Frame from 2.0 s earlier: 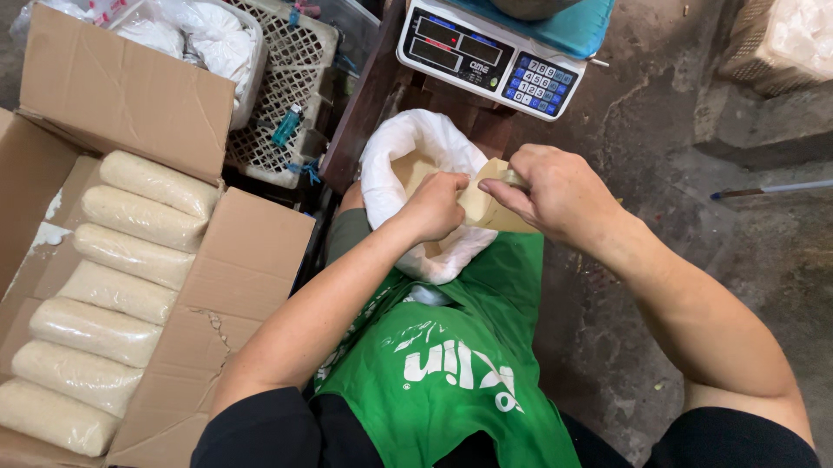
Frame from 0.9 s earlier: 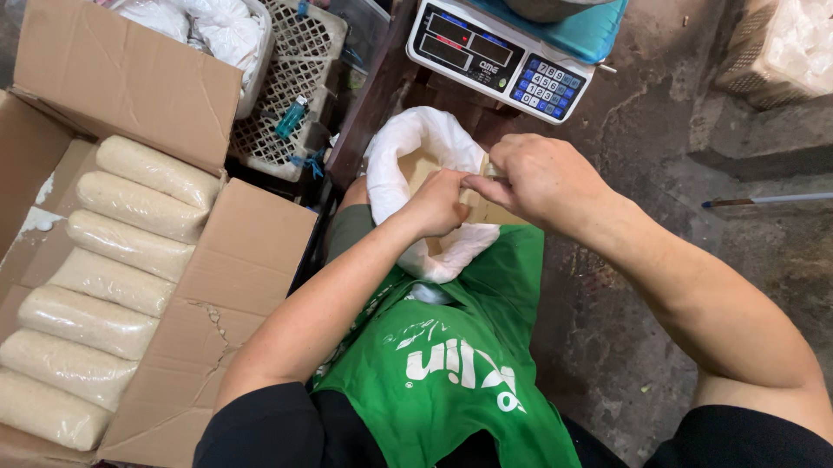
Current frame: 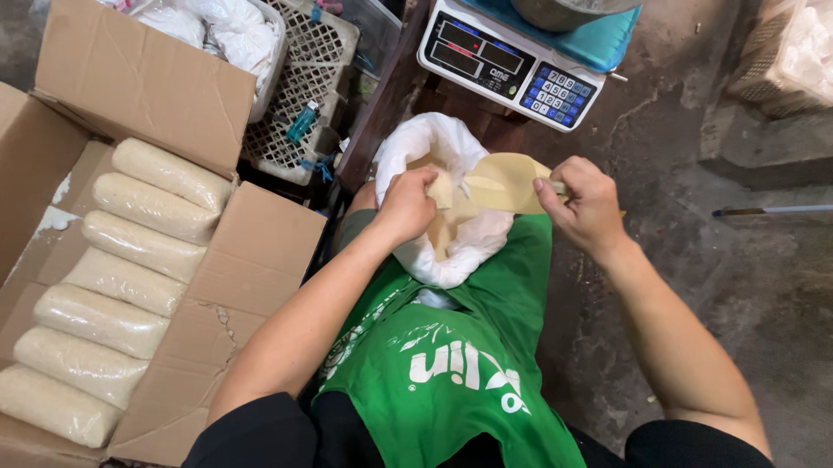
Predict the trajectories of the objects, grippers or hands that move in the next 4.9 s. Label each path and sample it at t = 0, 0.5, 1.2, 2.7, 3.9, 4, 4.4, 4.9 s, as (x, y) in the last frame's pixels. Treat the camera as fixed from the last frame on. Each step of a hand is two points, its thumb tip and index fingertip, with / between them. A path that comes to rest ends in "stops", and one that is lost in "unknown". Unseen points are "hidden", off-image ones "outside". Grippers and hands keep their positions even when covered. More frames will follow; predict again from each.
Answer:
yellow plastic scoop: (505, 183) (464, 213) (472, 208) (437, 165) (491, 195) (484, 194) (472, 191) (518, 182)
clear plastic bag of sugar: (441, 195) (438, 196) (449, 198) (446, 202) (459, 208) (459, 208) (456, 213) (455, 203)
left hand: (428, 199)/(438, 176) (424, 199)/(433, 175) (433, 204)/(446, 180) (428, 205)/(443, 179) (451, 206)/(466, 179) (452, 207)/(468, 182) (453, 207)/(474, 183) (443, 198)/(455, 173)
right hand: (534, 187)/(550, 190) (452, 226)/(457, 202) (459, 222)/(468, 211) (445, 170)/(456, 179) (492, 215)/(515, 199) (481, 219)/(504, 202) (471, 236)/(488, 215) (539, 183)/(559, 182)

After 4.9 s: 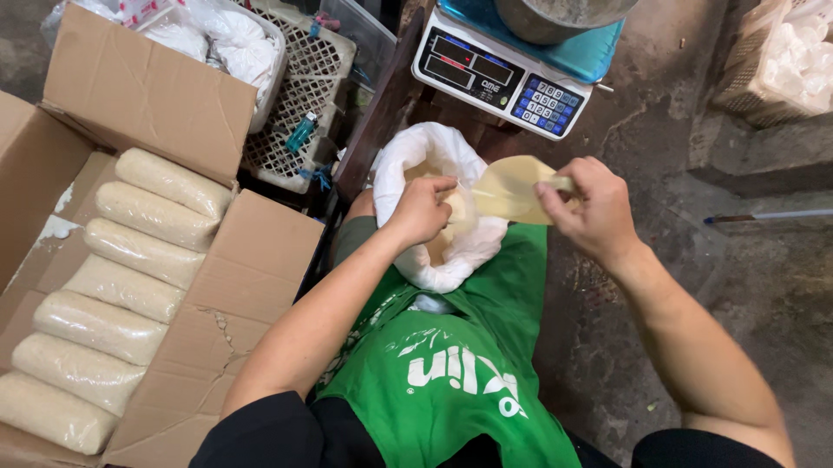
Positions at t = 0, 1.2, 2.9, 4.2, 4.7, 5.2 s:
yellow plastic scoop: (515, 190) (446, 194) (474, 212) (465, 215) stops
clear plastic bag of sugar: (456, 212) (475, 212) outside (588, 17) stops
left hand: (443, 207)/(455, 183) (445, 199)/(430, 183) (480, 203)/(472, 181) (498, 30)/(476, 25) (415, 140)/(418, 104) (413, 135)/(416, 103)
right hand: (535, 191)/(554, 190) (489, 223)/(497, 221) outside (549, 199)/(552, 188) (534, 182)/(554, 161) (608, 77)/(624, 80)

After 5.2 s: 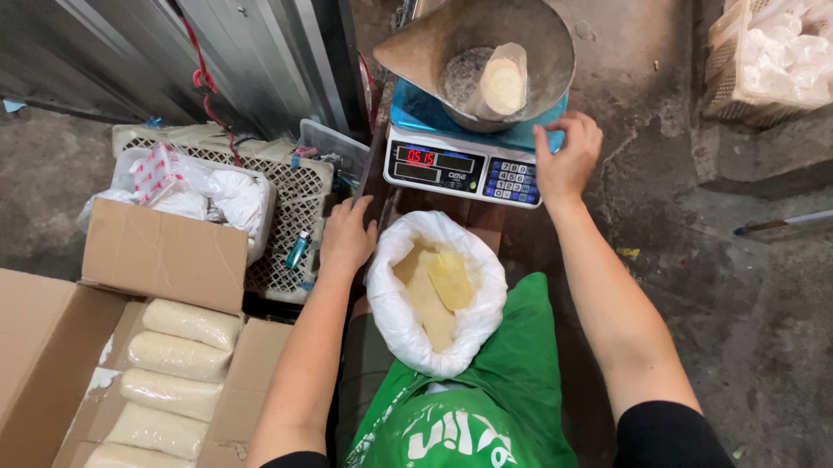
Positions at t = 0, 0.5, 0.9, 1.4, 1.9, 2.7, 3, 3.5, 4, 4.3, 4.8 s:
white plastic spoon: (567, 151) (567, 151) (553, 160) (589, 75) (518, 53) (537, 70) (537, 72) (519, 91) (419, 258) (455, 205) (527, 65)
right hand: (536, 129)/(552, 128) (570, 151)/(554, 168) (582, 161)/(574, 160) (647, 98)/(662, 93) (560, 61)/(571, 62) (590, 66)/(583, 71) (589, 67)/(582, 73) (596, 90)/(588, 94) (452, 263)/(454, 259) (531, 210)/(538, 209) (582, 67)/(595, 68)

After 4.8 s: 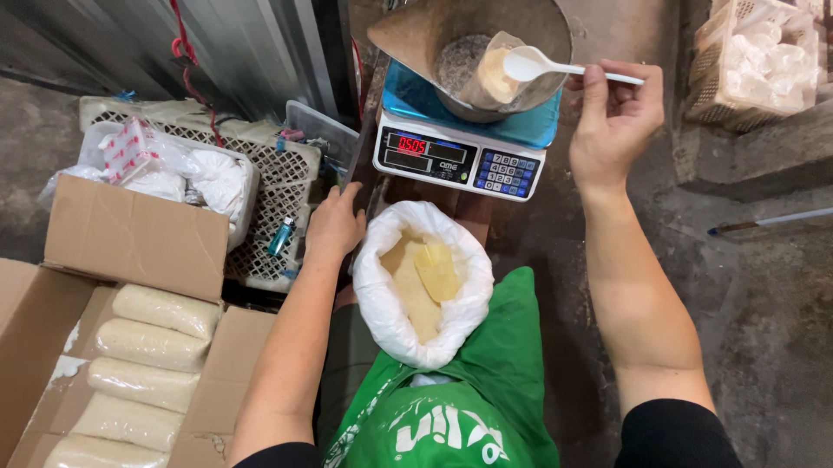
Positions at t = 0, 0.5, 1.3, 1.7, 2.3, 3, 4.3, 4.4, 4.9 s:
clear plastic bag of sugar: (496, 75) (496, 75) (496, 75) (496, 75) (496, 75) (496, 75) (496, 75) (496, 75) (501, 51)
white plastic spoon: (568, 69) (556, 76) (543, 152) (437, 268) (537, 170) (549, 160) hidden hidden (535, 175)
right hand: (593, 67)/(605, 68) (588, 67)/(587, 73) (580, 148)/(579, 149) (447, 273)/(445, 266) (566, 172)/(563, 172) (564, 154)/(557, 158) (504, 146)/(547, 78) (507, 116)/(522, 55) (521, 40)/(542, 42)

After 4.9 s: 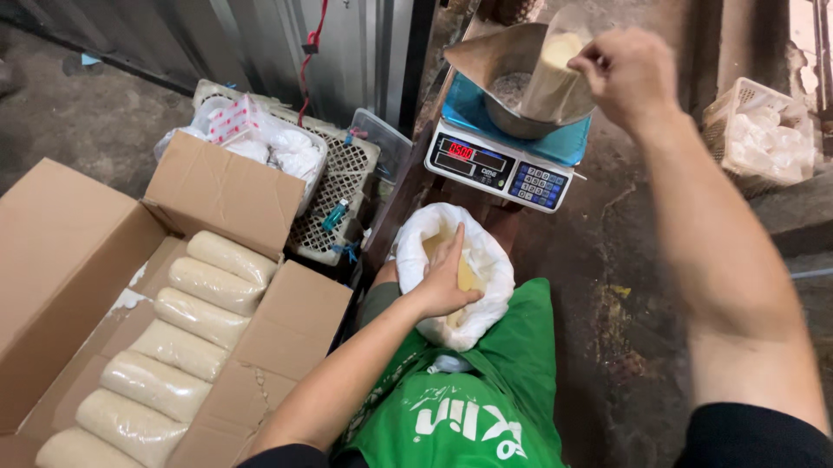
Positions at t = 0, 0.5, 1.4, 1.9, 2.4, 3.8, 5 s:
clear plastic bag of sugar: (553, 72) (436, 238) (385, 299) (381, 298) (385, 298) (385, 294) (403, 303)
left hand: (475, 296)/(458, 229) (376, 257)/(352, 201) (379, 330)/(389, 295) (367, 314)/(359, 301) (369, 310)/(366, 303) (393, 296)/(390, 286) (427, 341)/(400, 255)
right hand: (571, 64)/(587, 68) (468, 212)/(474, 199) (400, 330)/(406, 319) (408, 309)/(413, 297) (405, 321)/(412, 267) (387, 299)/(371, 282) (409, 296)/(403, 288)

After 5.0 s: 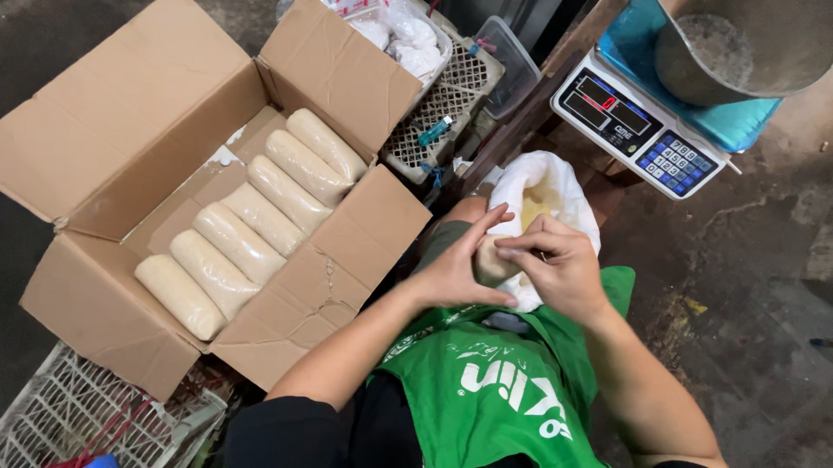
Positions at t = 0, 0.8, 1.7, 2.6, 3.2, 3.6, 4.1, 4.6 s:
clear plastic bag of sugar: (495, 259) (483, 253) (489, 241) (484, 242) (472, 240) (475, 232) (472, 227) (494, 241)
teal lighter: (435, 131) (435, 131) (435, 131) (435, 131) (435, 131) (435, 131) (424, 116) (554, 167)
left hand: (507, 304)/(505, 208) (504, 263)/(484, 221) (467, 217)/(476, 211) (452, 200)/(465, 192) (469, 218)/(472, 217) (475, 217)/(478, 215) (475, 218)/(474, 217) (502, 237)/(505, 230)
right hand: (505, 253)/(503, 243) (493, 243)/(492, 235) (499, 285)/(523, 231) (520, 248)/(493, 244) (506, 186)/(514, 168) (448, 145)/(433, 131) (445, 143)/(446, 127) (585, 180)/(570, 165)

